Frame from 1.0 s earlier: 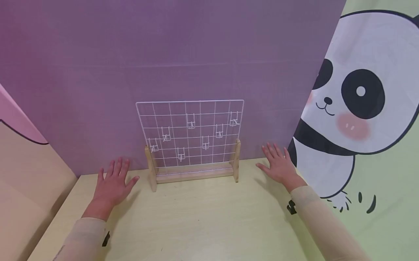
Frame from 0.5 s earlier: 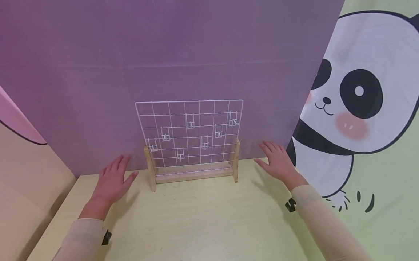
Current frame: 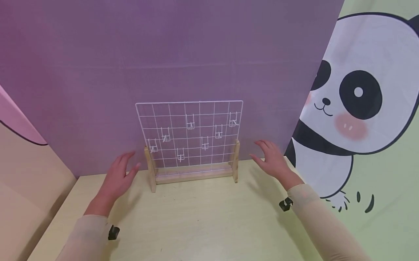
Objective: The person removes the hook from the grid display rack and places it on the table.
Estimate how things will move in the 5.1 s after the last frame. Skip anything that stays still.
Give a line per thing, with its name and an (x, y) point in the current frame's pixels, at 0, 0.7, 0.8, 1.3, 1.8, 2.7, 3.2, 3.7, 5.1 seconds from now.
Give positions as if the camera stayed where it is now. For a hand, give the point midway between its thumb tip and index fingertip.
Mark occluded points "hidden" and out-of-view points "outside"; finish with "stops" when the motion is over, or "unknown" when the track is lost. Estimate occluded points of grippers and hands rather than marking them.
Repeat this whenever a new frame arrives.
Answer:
white wire hook: (233, 122) (233, 122) (233, 122) (233, 122) (233, 122) (231, 121) (231, 117) (235, 116) (233, 143)
left hand: (134, 157) (137, 148) (137, 147) (141, 144) stops
right hand: (246, 148) (240, 138) (239, 137) (236, 130) (233, 125) (227, 124) (229, 119) (232, 118) (233, 145)

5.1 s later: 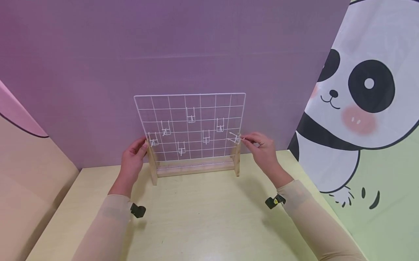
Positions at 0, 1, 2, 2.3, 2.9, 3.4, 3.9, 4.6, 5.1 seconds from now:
white wire hook: (235, 138) (230, 153) (227, 167) (227, 169) stops
right hand: (235, 140) (227, 155) (224, 166) (224, 168) (224, 171) (222, 173) (222, 177) (221, 176) (220, 161)

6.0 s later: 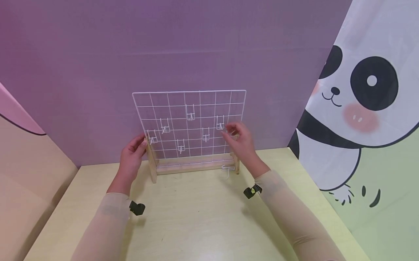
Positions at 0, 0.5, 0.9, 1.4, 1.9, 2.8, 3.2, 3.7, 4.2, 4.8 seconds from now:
white wire hook: (220, 124) (220, 124) (220, 124) (221, 123) (220, 119) (224, 128) (224, 134) (223, 140) (218, 149) (216, 157)
right hand: (217, 131) (214, 130) (215, 130) (214, 127) (215, 122) (219, 130) (220, 135) (219, 141) (216, 148) (214, 154)

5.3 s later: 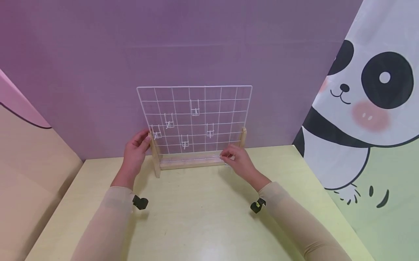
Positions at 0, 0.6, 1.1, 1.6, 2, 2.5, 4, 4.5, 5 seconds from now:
white wire hook: (217, 159) (214, 163) (215, 166) (216, 168) stops
right hand: (215, 157) (213, 162) (213, 165) (212, 167) (213, 169) (215, 172) (211, 148) (207, 139) (203, 138)

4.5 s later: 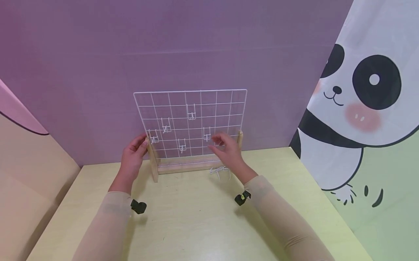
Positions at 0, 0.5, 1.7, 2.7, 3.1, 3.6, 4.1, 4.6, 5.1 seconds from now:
white wire hook: (207, 136) (207, 136) (206, 135) (208, 130) (207, 131) (207, 136) (207, 141) (205, 148) (203, 151)
right hand: (204, 142) (200, 141) (199, 140) (202, 132) (203, 133) (202, 137) (202, 144) (201, 149) (200, 152)

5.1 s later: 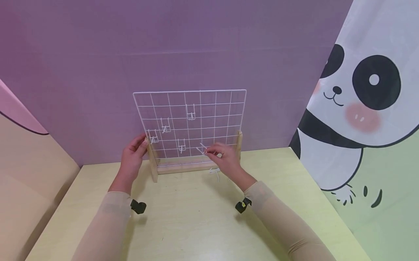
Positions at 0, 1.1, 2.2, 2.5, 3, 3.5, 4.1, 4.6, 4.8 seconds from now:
white wire hook: (203, 151) (198, 163) (197, 168) (198, 169) (198, 172) stops
right hand: (200, 153) (196, 162) (196, 167) (195, 168) (196, 169) (196, 172) (197, 176) stops

